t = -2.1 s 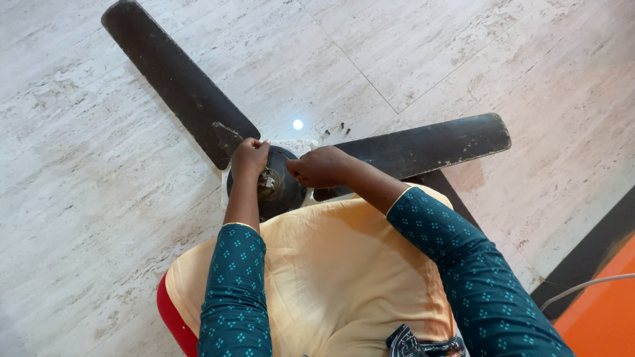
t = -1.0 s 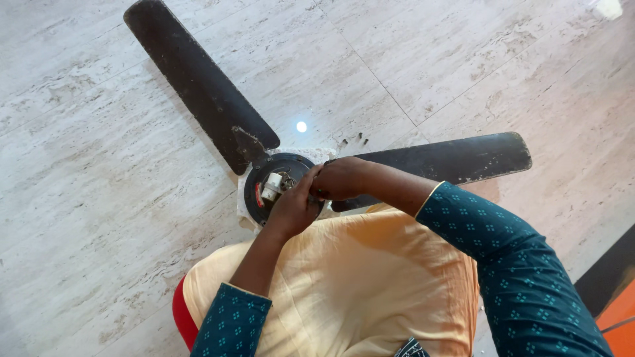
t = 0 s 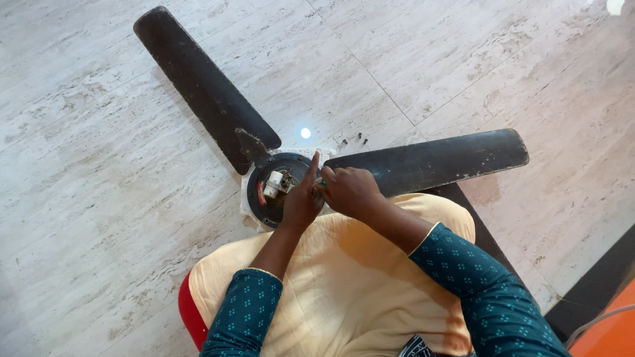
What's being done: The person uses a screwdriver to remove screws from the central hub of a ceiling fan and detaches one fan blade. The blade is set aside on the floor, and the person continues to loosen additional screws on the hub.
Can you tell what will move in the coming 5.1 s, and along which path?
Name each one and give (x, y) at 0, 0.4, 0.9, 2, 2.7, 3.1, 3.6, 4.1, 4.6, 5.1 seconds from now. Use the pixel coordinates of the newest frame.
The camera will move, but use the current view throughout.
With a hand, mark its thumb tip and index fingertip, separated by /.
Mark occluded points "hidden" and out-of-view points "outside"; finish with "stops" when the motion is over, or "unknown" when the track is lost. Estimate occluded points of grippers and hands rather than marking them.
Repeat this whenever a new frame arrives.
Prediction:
green-handled screwdriver: (322, 183) (319, 187) hidden hidden hidden (311, 188) (314, 191) (315, 190) (313, 187) (312, 184)
left hand: (322, 189)/(315, 153) (320, 186)/(314, 154) (318, 188)/(316, 156) (320, 195)/(318, 186) (318, 196)/(315, 185) (316, 197)/(312, 191) stops
right hand: (320, 187)/(331, 179) (318, 183)/(333, 182) (317, 182)/(324, 176) (329, 199)/(311, 190) (322, 193)/(308, 193) (309, 196)/(306, 182) (318, 202)/(306, 189) (316, 198)/(306, 190) (317, 191)/(306, 189) (311, 194)/(305, 180)

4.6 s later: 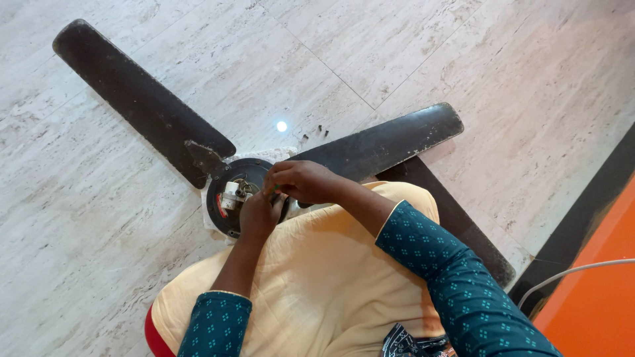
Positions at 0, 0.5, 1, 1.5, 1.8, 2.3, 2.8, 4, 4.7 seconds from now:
right hand: (280, 192)/(268, 191) (275, 195)/(266, 182) (275, 193)/(262, 178) (281, 191)/(263, 179) (279, 191)/(265, 175) (276, 197)/(267, 178) stops

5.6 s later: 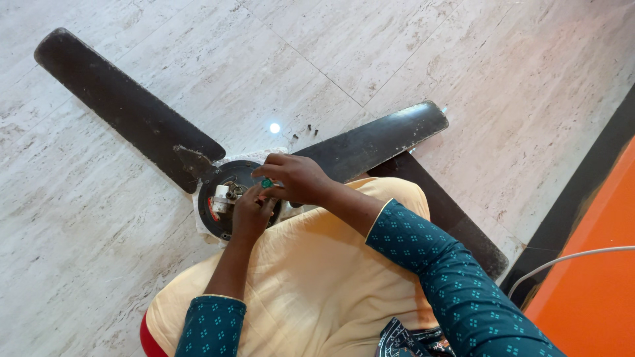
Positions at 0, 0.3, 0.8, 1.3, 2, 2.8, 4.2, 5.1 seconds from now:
right hand: (265, 196)/(257, 177) (268, 195)/(256, 183) (265, 191)/(261, 180) (267, 197)/(257, 190) (277, 189)/(258, 189) (273, 194)/(255, 186) (263, 193)/(259, 186) (266, 189)/(258, 179)

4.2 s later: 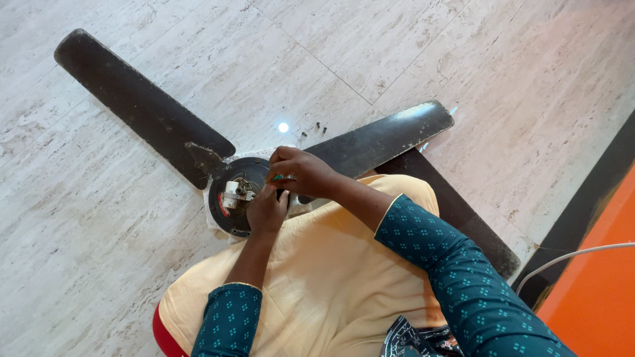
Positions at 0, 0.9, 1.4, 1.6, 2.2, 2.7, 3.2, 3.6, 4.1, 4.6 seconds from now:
green-handled screwdriver: (278, 178) (274, 177) (277, 183) (275, 182) (276, 184) (277, 180) (273, 179) (276, 177) (275, 175) (291, 155)
left hand: (287, 193)/(277, 188) (288, 193)/(278, 183) (285, 192)/(275, 191) (285, 191)/(275, 182) (284, 191)/(276, 188) (286, 191)/(277, 185) (287, 190)/(278, 183) (288, 189)/(278, 181) (289, 189)/(278, 182) (288, 188)/(288, 177)
right hand: (273, 188)/(269, 181) (276, 184)/(268, 174) (277, 191)/(269, 183) (273, 192)/(266, 180) (279, 192)/(268, 185) (278, 188)/(267, 183) (277, 184)/(265, 180) (278, 182)/(265, 176) (277, 183)/(267, 172) (294, 136)/(287, 124)

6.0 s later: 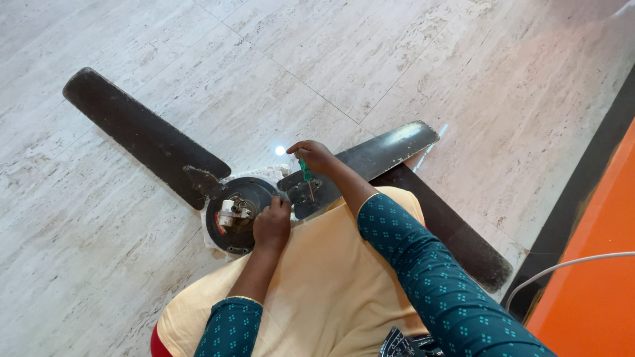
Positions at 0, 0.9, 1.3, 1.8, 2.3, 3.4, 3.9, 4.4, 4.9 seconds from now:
green-handled screwdriver: (307, 177) hidden hidden hidden hidden hidden (285, 183) (279, 184) hidden
dark fan blade: (360, 166) (366, 159) (374, 169) (385, 182) (435, 190) (437, 210) (434, 218) stops
left hand: (283, 209)/(284, 203) (287, 205)/(285, 204) (294, 202)/(285, 204) (288, 201)/(285, 200) (288, 202)/(285, 201) (291, 202)/(284, 203) (274, 197)/(268, 197) (273, 200)/(258, 185) (201, 205)/(186, 209)
right hand: (298, 152)/(288, 153) (297, 186)/(308, 169) (297, 178)/(316, 164) (306, 159)/(332, 158) (384, 128)/(406, 147) (392, 165)/(409, 162) (279, 196)/(284, 189) (272, 187)/(278, 185) (305, 174)/(312, 166)

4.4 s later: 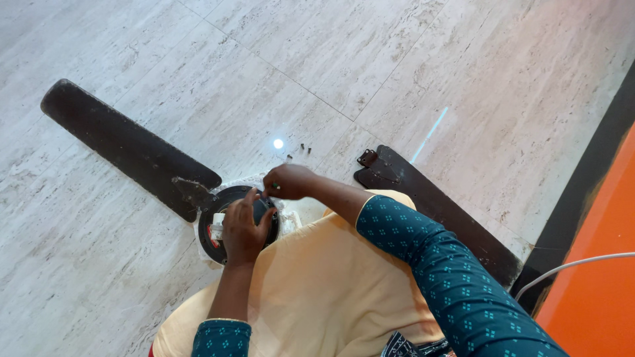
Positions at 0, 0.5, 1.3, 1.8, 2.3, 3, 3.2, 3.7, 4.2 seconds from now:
left hand: (269, 207)/(252, 192) (197, 211)/(183, 216) (214, 215)/(201, 218) (216, 224)/(207, 239) (216, 223)/(206, 238) (201, 241)/(199, 239) (202, 240)/(196, 238) (203, 239)/(203, 245) (200, 236)/(202, 246)
right hand: (269, 191)/(275, 187) (304, 174)/(311, 165) (295, 169)/(305, 164) (259, 200)/(260, 190) (262, 200)/(268, 190) stops

